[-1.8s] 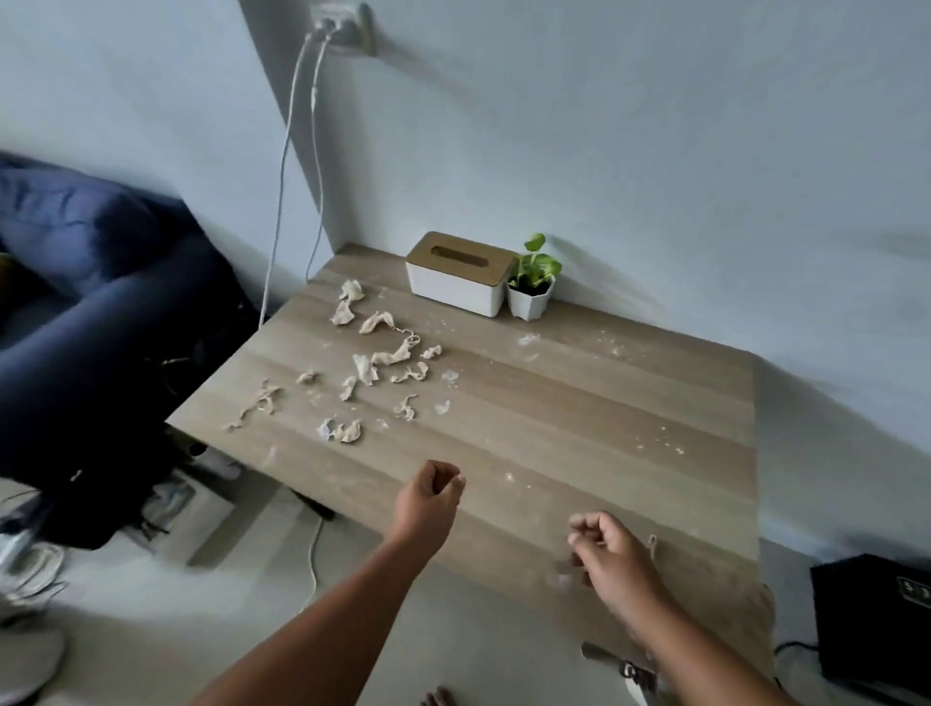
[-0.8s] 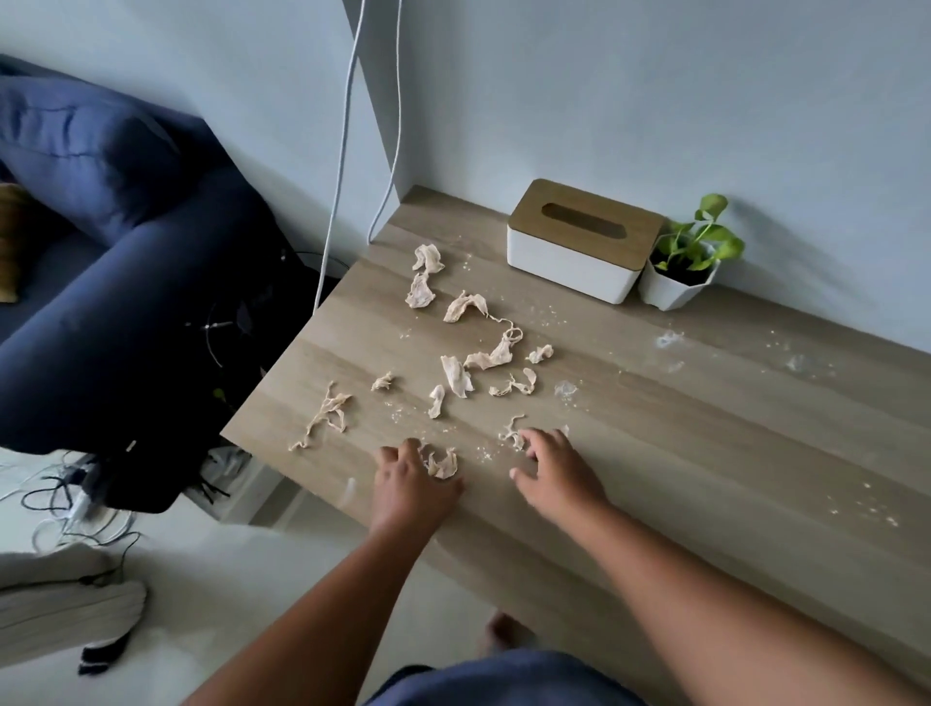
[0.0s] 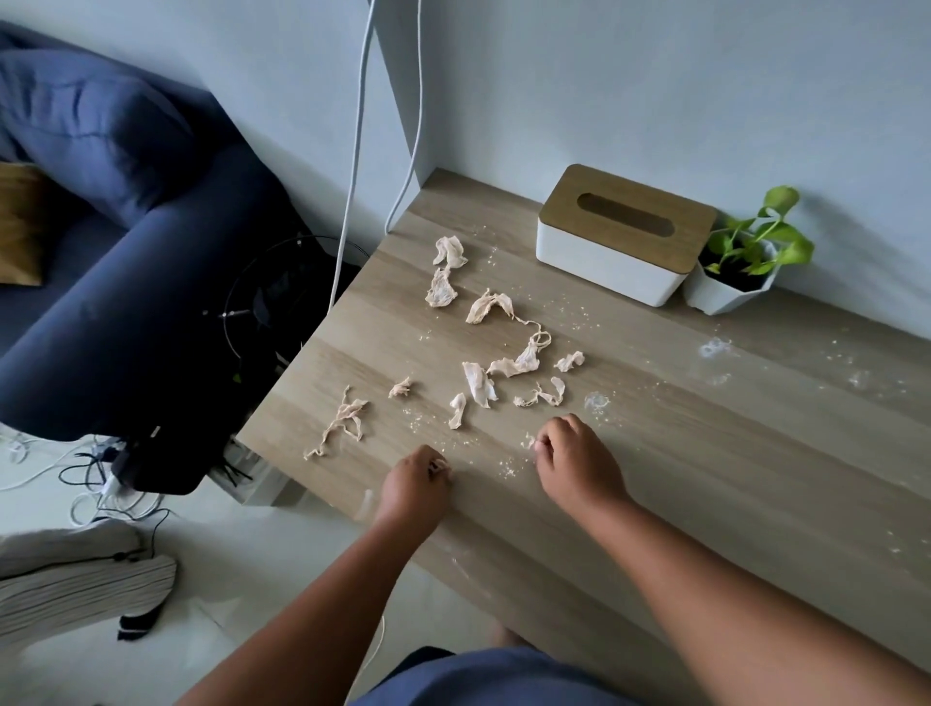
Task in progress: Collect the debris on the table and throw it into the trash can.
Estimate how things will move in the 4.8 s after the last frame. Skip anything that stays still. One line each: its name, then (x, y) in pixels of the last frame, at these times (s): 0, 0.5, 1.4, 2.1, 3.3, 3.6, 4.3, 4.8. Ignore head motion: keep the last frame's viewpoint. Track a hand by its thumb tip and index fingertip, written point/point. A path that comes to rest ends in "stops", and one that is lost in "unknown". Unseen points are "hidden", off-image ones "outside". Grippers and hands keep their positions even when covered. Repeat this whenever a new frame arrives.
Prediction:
left hand: (442, 469)/(439, 468) (440, 452)/(460, 453) (372, 478)/(396, 476) (376, 427)/(344, 407) (390, 368)/(373, 378) (392, 375)/(371, 383) (386, 387)/(362, 379) (394, 364)/(371, 373)
right hand: (544, 445)/(547, 449) (576, 447)/(569, 453) (562, 469)/(531, 459) (462, 442)/(478, 409) (495, 407)/(492, 407) (498, 411)/(488, 404) (473, 391)/(489, 387) (470, 390)/(478, 376)

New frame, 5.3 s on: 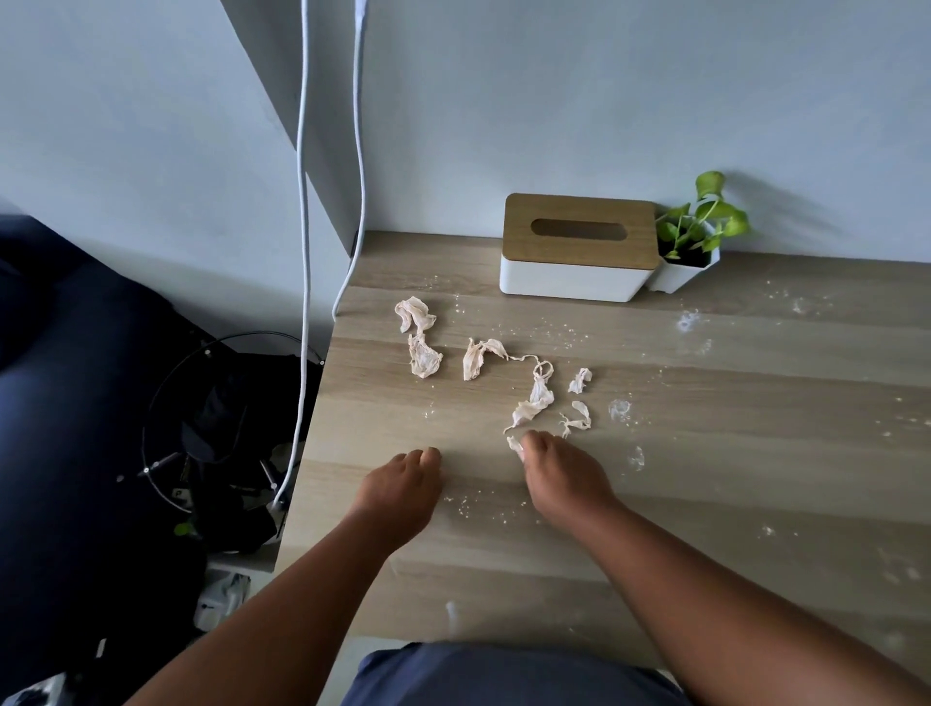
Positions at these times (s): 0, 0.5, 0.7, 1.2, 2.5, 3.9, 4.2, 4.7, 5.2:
twisted tissue scrap with looped tail: (537, 397) (537, 397) (537, 397) (537, 397) (515, 437) hidden (414, 469) (421, 467) hidden
small crumpled tissue scrap: (579, 380) (579, 380) (579, 380) (579, 380) (563, 415) hidden hidden hidden hidden
left hand: (439, 478)/(426, 470) (457, 451)/(447, 454) (481, 432)/(465, 446) (519, 410)/(502, 414) (497, 426)/(498, 426) (455, 453)/(426, 436) (432, 477)/(400, 461) (424, 439)/(405, 447) (426, 370)/(414, 377)
right hand: (535, 473)/(531, 457) (568, 455)/(571, 453) (598, 457)/(595, 451) (578, 438)/(594, 419) (576, 427)/(577, 418) (528, 431)/(566, 437) (537, 435)/(564, 442) (524, 421)/(548, 431) (503, 389)/(524, 396)

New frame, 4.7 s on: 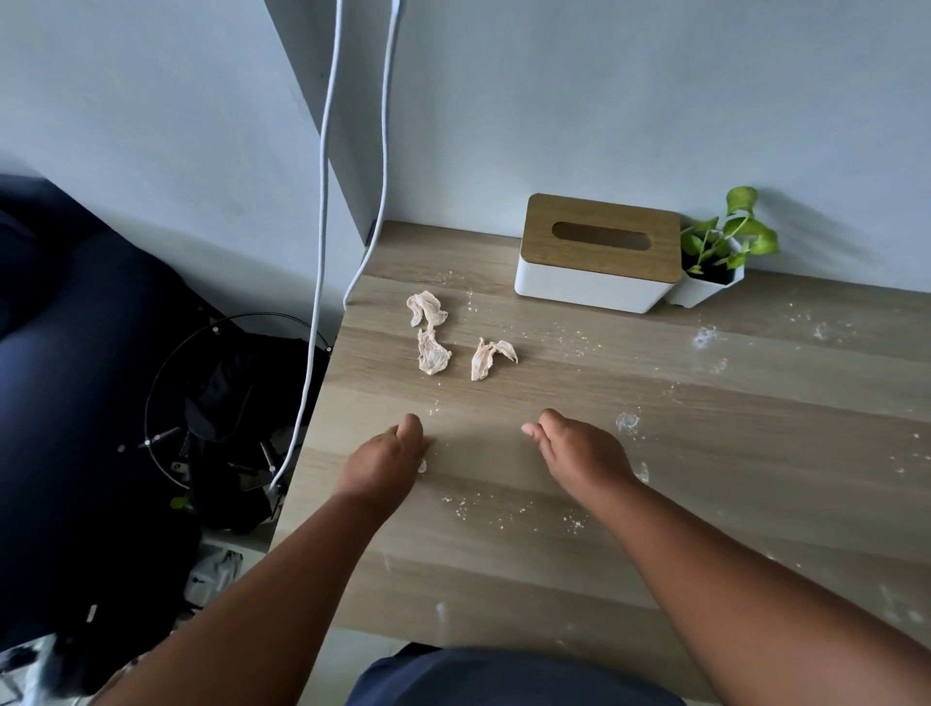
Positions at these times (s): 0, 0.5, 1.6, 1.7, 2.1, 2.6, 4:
bent tissue scrap: (489, 357) (489, 357) (488, 359) (490, 358) (516, 364) (567, 385) hidden
folded crumpled tissue scrap: (426, 309) (426, 309) (438, 332) (438, 330) (418, 335) (439, 358) hidden
left hand: (427, 436)/(407, 443) (434, 367)/(422, 372) (436, 337)/(419, 338) (434, 340)/(419, 338) (428, 328)/(408, 354) (466, 362)/(441, 380) outside
right hand: (530, 426)/(553, 438) (511, 392)/(532, 401) (501, 370)/(502, 367) (509, 367)/(502, 364) (524, 371)/(523, 371) (565, 389)/(567, 399) outside

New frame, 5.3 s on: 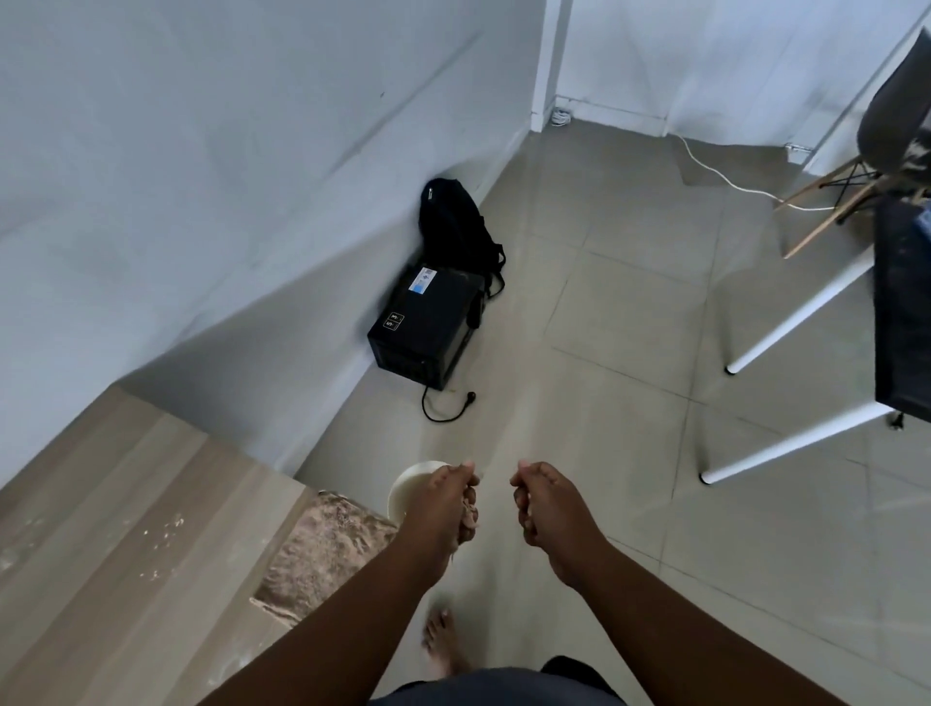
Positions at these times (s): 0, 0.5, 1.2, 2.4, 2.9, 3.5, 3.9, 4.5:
left hand: (468, 468)/(479, 487) (441, 461)/(459, 459) (458, 463)/(454, 454) (429, 497)/(426, 496) (426, 503)/(423, 498) (444, 464)/(442, 463) (378, 439)/(380, 438) outside
right hand: (521, 466)/(511, 488) (504, 436)/(490, 431) (498, 446)/(478, 435) (453, 478)/(447, 473) (449, 476)/(445, 475) (459, 436)/(452, 435) (416, 424)/(406, 422) (233, 640)/(224, 648)

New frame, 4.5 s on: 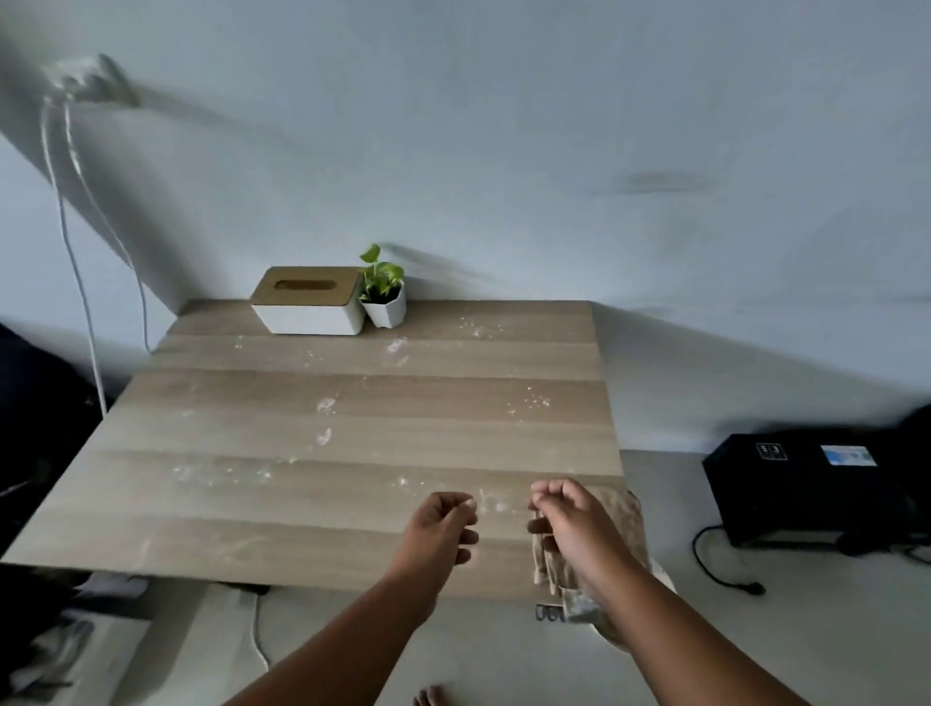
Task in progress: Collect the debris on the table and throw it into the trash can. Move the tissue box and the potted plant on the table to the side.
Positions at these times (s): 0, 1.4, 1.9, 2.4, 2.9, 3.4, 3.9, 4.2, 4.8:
small green plant in white pot: (383, 294) (383, 294) (383, 294) (381, 292) (380, 287) (379, 286) (395, 281) (443, 288) (545, 277)
left hand: (469, 506)/(472, 507) (345, 307)/(348, 298) (344, 290)/(349, 276) stops
right hand: (538, 497)/(532, 494) (374, 336)/(386, 324) (367, 323)/(405, 306) (361, 311)/(395, 294) (359, 297)/(393, 287) (356, 299)/(389, 276) (377, 301)/(400, 269) (422, 307)/(451, 278) (516, 289)/(558, 274)

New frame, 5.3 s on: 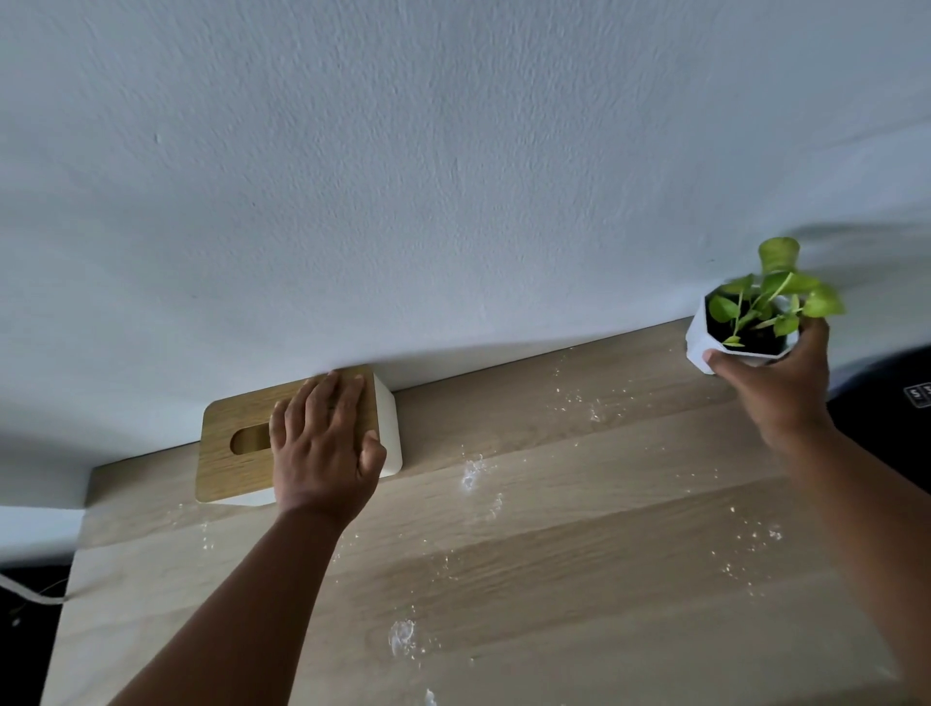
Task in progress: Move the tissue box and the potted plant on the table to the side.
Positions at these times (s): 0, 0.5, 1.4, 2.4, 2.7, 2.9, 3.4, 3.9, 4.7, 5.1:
white tissue box with wooden lid: (295, 435) (295, 435) (295, 435) (342, 429) (424, 422) (487, 422) (590, 381) (616, 367) (629, 359) (637, 373)
left hand: (368, 435)/(354, 384) (369, 434)/(352, 385) (304, 436)/(248, 385) (278, 487)/(254, 437) (372, 478)/(332, 430) (437, 477)/(393, 427) (547, 437)/(500, 395) (577, 417)/(525, 379) (577, 418)/(519, 382) (584, 480)/(519, 440)
right hand: (710, 352)/(776, 309) (706, 348)/(786, 297) (464, 502)/(508, 443) (384, 469)/(440, 408) (474, 464)/(530, 397) (542, 465)/(596, 395) (658, 417)/(700, 351) (681, 393)/(719, 333) (698, 392)/(737, 330) (736, 449)/(772, 383)

